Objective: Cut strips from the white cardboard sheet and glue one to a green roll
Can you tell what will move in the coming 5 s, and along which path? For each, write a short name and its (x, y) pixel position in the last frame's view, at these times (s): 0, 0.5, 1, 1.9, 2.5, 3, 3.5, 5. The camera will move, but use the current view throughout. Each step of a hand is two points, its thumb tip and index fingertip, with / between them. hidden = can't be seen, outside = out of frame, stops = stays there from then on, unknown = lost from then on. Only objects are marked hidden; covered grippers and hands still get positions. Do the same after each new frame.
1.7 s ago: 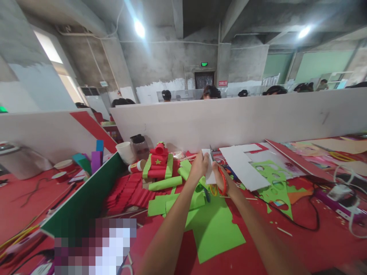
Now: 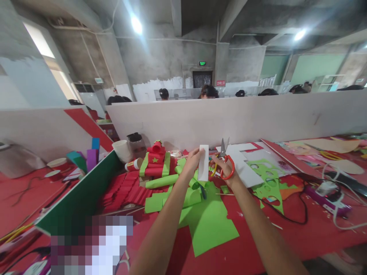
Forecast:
white cardboard strip: (204, 163) (204, 163) (203, 160) (210, 153) (206, 156) (203, 153) (188, 145) (204, 156)
red-handled scissors: (224, 160) (219, 163) (218, 164) (225, 161) (221, 162) (219, 162) (221, 164) (229, 201)
left hand: (206, 150)/(207, 151) (201, 150)/(203, 151) (204, 154)/(205, 150) (209, 172)/(211, 162) (206, 161)/(204, 160) (209, 160)/(203, 154) (195, 151)/(192, 148) (200, 171)/(198, 167)
right hand: (213, 158)/(215, 156) (206, 165)/(211, 158) (205, 166)/(207, 160) (212, 159)/(217, 155) (210, 162)/(212, 156) (205, 165)/(208, 157) (211, 166)/(214, 163) (204, 167)/(203, 162)

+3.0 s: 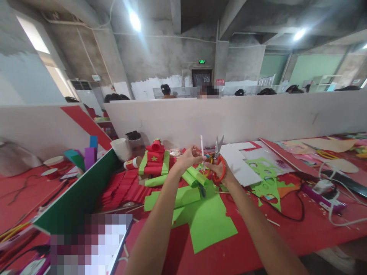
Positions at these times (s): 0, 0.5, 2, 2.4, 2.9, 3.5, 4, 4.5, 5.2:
white cardboard strip: (202, 151) (188, 143) (203, 154) (213, 153) (205, 156) (208, 153) (210, 153) (208, 155) (207, 154)
red-handled scissors: (218, 160) (220, 163) (228, 198) stops
large green paper roll: (186, 196) (186, 196) (186, 196) (187, 195) (189, 185) (192, 175) (183, 196) stops
left hand: (208, 159)/(202, 152) (195, 150)/(191, 147) (200, 170)/(198, 166) (181, 204)/(189, 191) (189, 190)/(190, 176) (194, 183)/(196, 167) (174, 179)/(175, 173) (172, 183)/(174, 175) (179, 185)/(175, 173)
right hand: (205, 163)/(207, 155) (210, 164)/(213, 162) (203, 165)/(202, 161) (212, 159)/(211, 159) (209, 162)/(209, 156) (207, 164)/(206, 155) (210, 161)/(212, 151) (209, 163)/(210, 152) (209, 163)/(210, 152)

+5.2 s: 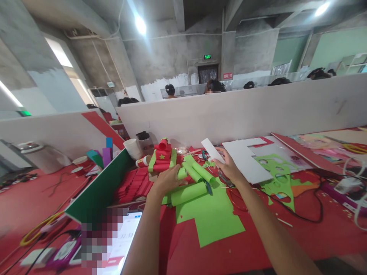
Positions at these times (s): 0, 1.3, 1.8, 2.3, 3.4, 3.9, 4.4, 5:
white cardboard strip: (212, 152) (220, 146) (209, 154) (208, 159) hidden hidden hidden hidden
green paper roll: (193, 172) (190, 153) (182, 157) hidden (196, 168) (199, 160) (198, 157) (204, 158)
left hand: (186, 182)/(181, 170) (195, 161)/(197, 152) (193, 169)/(195, 154) unknown
right hand: (214, 161)/(215, 150) (228, 149)/(230, 147) (220, 153)/(221, 154) (215, 157)/(216, 158) (206, 169)/(204, 170) (213, 158)/(214, 158) (206, 166)/(209, 150) (207, 163)/(212, 152)

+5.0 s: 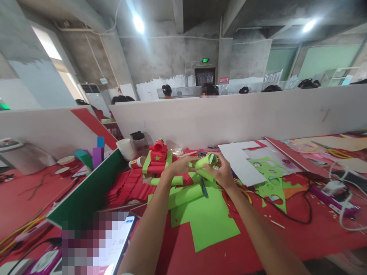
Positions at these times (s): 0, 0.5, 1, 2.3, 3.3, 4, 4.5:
green paper roll: (205, 161) (198, 159) (199, 156) (208, 156) (200, 155) (199, 155) (197, 156)
left hand: (200, 172)/(203, 164) (190, 166)/(195, 155) (191, 158)/(190, 144) (208, 166)/(213, 151) (189, 148)/(186, 150) (199, 153)/(199, 154) (196, 152)/(196, 156)
right hand: (205, 165)/(209, 154) (212, 157)/(213, 159) (215, 159)/(213, 159) (214, 163)/(213, 160) (214, 160)/(212, 159) (209, 164)/(207, 163) (210, 161)/(210, 156)

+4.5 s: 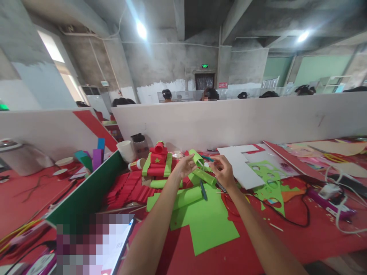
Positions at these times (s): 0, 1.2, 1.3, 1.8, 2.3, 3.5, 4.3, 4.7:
white cardboard strip: hidden hidden hidden hidden hidden (209, 145) (195, 150) (192, 149)
red-handled scissors: (227, 200) (227, 200) (227, 200) (227, 200) (227, 200) (227, 200) (230, 198) (230, 190)
green paper roll: (197, 159) (200, 164) (200, 164) (198, 158) (197, 159) (188, 177) stops
left hand: (196, 155)/(196, 158) (199, 156)/(198, 159) (198, 155)/(199, 158) (201, 155)/(190, 148) (192, 153)/(189, 150) (190, 159)/(189, 157) (199, 156)/(199, 154) (197, 154)/(196, 152)
right hand: (210, 164)/(210, 159) (210, 164)/(208, 162) (209, 165)/(207, 163) (207, 166)/(207, 165) (210, 167)/(209, 167) (218, 158)/(220, 160) (228, 198)/(229, 187) (234, 197)/(232, 189)

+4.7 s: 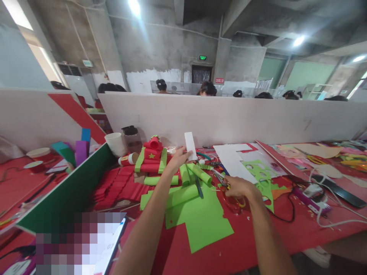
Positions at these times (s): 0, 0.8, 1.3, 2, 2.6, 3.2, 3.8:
white cardboard strip: (190, 146) (184, 135) (189, 138) (191, 137) (190, 138) (192, 138) (194, 140)
red-handled scissors: (226, 188) (203, 168) (205, 168) (209, 169) stops
left hand: (195, 152)/(194, 150) (189, 142)/(189, 140) (194, 145)/(194, 144) (195, 144)/(195, 142) (196, 144)/(195, 143) (198, 145)/(198, 144) (199, 146)/(198, 145)
right hand: (229, 195)/(227, 187) (197, 169)/(194, 166) unknown

